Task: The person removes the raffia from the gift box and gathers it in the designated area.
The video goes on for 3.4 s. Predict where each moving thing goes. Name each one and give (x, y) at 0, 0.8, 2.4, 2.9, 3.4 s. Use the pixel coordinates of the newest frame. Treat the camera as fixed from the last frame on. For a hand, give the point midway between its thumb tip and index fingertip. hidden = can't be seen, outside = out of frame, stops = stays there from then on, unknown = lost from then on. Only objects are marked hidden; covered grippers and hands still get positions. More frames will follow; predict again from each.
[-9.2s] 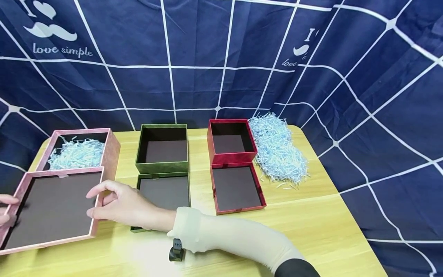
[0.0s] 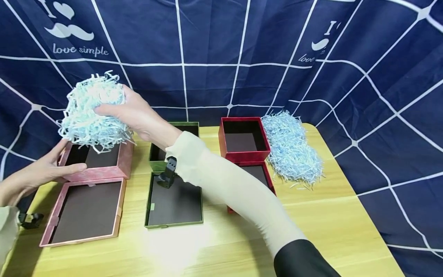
clump of light blue raffia: (95, 113) (157, 115) hidden hidden hidden
right hand: (107, 96) (164, 99) unknown

